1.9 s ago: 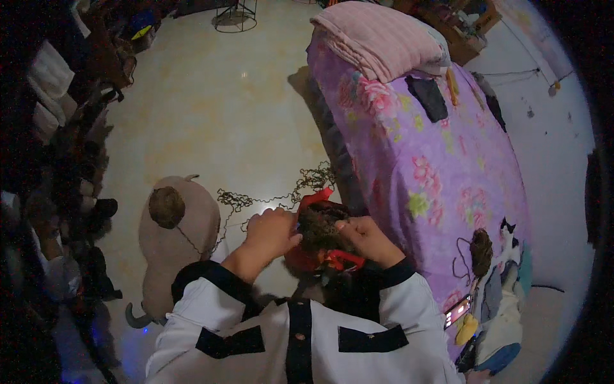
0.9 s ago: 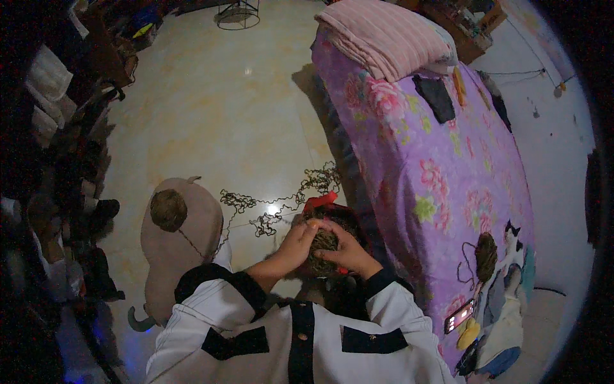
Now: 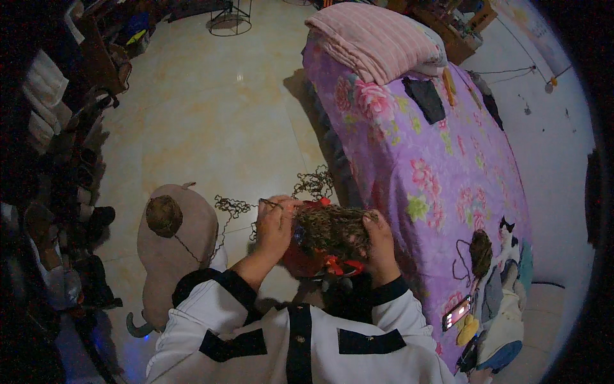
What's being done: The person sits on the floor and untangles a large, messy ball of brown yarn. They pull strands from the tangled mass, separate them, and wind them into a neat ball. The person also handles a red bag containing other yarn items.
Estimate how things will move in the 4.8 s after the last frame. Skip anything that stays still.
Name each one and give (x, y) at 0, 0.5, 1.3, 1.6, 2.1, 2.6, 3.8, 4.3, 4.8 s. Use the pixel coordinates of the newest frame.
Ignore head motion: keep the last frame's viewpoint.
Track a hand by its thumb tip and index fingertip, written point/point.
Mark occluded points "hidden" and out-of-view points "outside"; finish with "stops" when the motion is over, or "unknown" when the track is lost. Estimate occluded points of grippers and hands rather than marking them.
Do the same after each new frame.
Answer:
tangled brown yarn: (329, 231) (329, 219) (298, 234) (295, 239) (320, 221) (319, 221) (330, 244) (333, 252) (336, 251)
left hand: (289, 204)/(297, 203) (238, 182)/(248, 199) (227, 171)/(236, 188) (264, 188)/(274, 206) (268, 186)/(273, 206) (299, 208)/(297, 207) (257, 214)/(248, 217) (257, 268)/(257, 263) (305, 258)/(306, 253)
right hand: (363, 221)/(359, 216) (412, 213)/(401, 208) (386, 232)/(388, 228) (297, 246)/(296, 228) (345, 212)/(334, 210) (340, 204)/(333, 197) (459, 217)/(454, 209) (382, 277)/(385, 271) (380, 267)/(381, 261)

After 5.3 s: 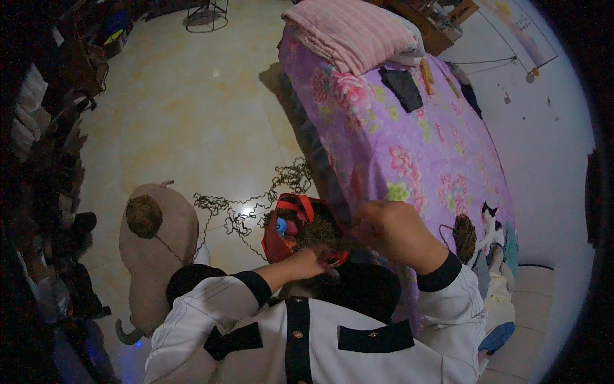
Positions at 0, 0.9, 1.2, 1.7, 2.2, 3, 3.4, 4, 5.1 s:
tangled brown yarn: (324, 238) (312, 213) (299, 216) (309, 218) (283, 216) (295, 215) (311, 238) (304, 227) (300, 224)
left hand: (330, 270)/(327, 254) (187, 161)/(198, 173) (148, 171)/(158, 172) (240, 201)/(235, 201) (186, 159)/(218, 189) (157, 167)/(177, 175) (269, 278)/(273, 274) (255, 191)/(256, 201) (233, 203)/(242, 213)
right hand: (364, 233)/(363, 221) (335, 216)/(329, 217) (372, 209)/(364, 214) (447, 191)/(436, 185) (346, 244)/(349, 239) (334, 215)/(336, 223) (356, 195)/(352, 199) (320, 225)/(317, 221) (370, 204)/(370, 207)

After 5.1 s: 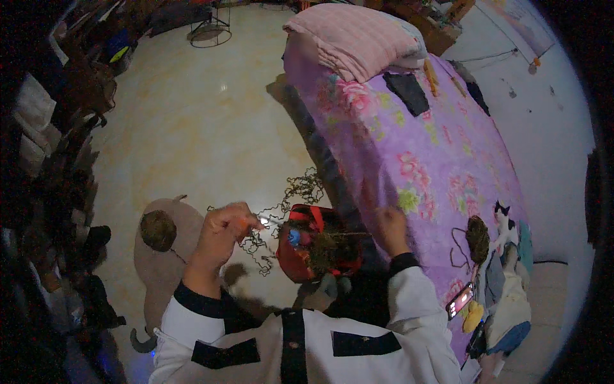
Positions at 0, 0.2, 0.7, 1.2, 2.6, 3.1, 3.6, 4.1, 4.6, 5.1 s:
tangled brown yarn: (312, 235) (300, 233) (288, 235) (330, 247) (315, 227) (332, 244) (338, 239) (316, 209) (338, 232) (324, 225)
left hand: (244, 218)/(254, 226) (234, 206)/(248, 206) (188, 188)/(202, 192) (288, 289)/(281, 286) (247, 215)/(244, 220) (274, 272)/(280, 260) (330, 256)/(327, 250) (254, 185)/(258, 198) (293, 232)/(284, 228) (226, 180)/(293, 191)
right hand: (381, 212)/(382, 214) (345, 250)/(347, 245) (310, 247)/(307, 253) (360, 222)/(353, 227) (354, 221)/(352, 226) (393, 203)/(385, 218) (391, 194)/(367, 206) (378, 217)/(379, 225) (449, 209)/(441, 208) (409, 224)/(412, 208)

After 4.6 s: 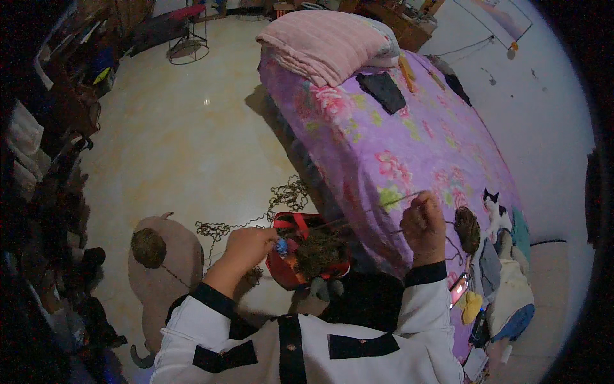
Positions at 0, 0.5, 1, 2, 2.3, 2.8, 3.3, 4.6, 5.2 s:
tangled brown yarn: (317, 235) (303, 230) (326, 246) (306, 226) (320, 206) (338, 256) (328, 252) (287, 218) (256, 219)
left hand: (275, 239)/(267, 236) (204, 194)/(270, 200) (316, 272)/(321, 251) (262, 225)/(263, 226) (227, 205)/(228, 207) (258, 306)/(262, 304) (321, 259)/(316, 232) (261, 211)/(265, 218) (236, 205)/(239, 213)
right hand: (427, 202)/(419, 202) (391, 222)/(394, 205) (374, 216)/(357, 176) (449, 175)/(445, 186) (483, 179)/(484, 185) (491, 161)/(474, 158) (540, 184)/(481, 181) (456, 173)/(461, 171) (356, 164)/(356, 150)

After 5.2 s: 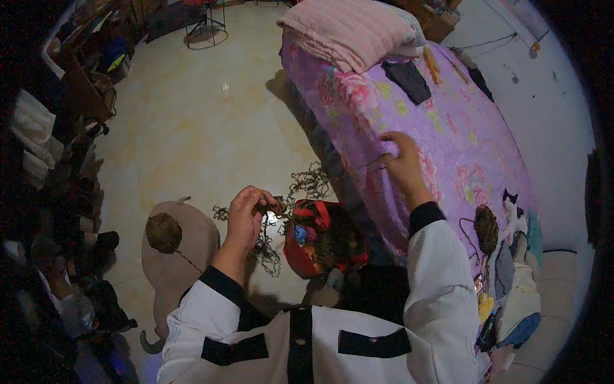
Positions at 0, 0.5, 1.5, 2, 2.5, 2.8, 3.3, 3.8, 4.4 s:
tangled brown yarn: (278, 206) (295, 199) (316, 171) (327, 184) (307, 185) (296, 188) (259, 198) (305, 222) (310, 219)
left hand: (258, 192)/(261, 200) (273, 204)/(266, 209) (244, 192)/(249, 196) (277, 195)/(282, 186) (302, 195)/(307, 190) (274, 187)/(281, 182) (237, 178)/(245, 174) (294, 211)/(295, 212) (308, 220)/(305, 213)
right hand: (384, 155)/(384, 139) (311, 201)/(310, 202) (399, 122)/(390, 135) (362, 109)/(374, 109) (332, 132)/(348, 134) (350, 172)/(354, 181) (340, 277)/(344, 277) (307, 226)/(309, 212) (321, 214)/(318, 210)

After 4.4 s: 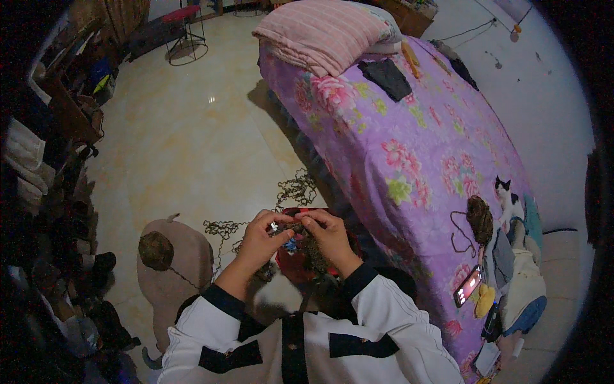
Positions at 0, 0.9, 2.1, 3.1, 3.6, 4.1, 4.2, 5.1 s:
tangled brown yarn: (293, 228) (281, 234) (283, 233) (296, 241) (276, 237) (281, 230) (288, 232) (305, 215)
left hand: (290, 229)/(287, 222) (274, 220)/(272, 216) (279, 223)/(284, 222) (288, 232)/(286, 228) (251, 202)/(265, 215) (267, 213)/(278, 211) (282, 224)/(288, 220) (278, 219)/(276, 223)
right hand: (303, 222)/(300, 218) (290, 246)/(288, 244) (294, 233)/(295, 229) (306, 231)/(309, 227) (287, 247)/(284, 255) (292, 239)/(289, 236) (291, 238)/(290, 237) (344, 209)/(338, 219)

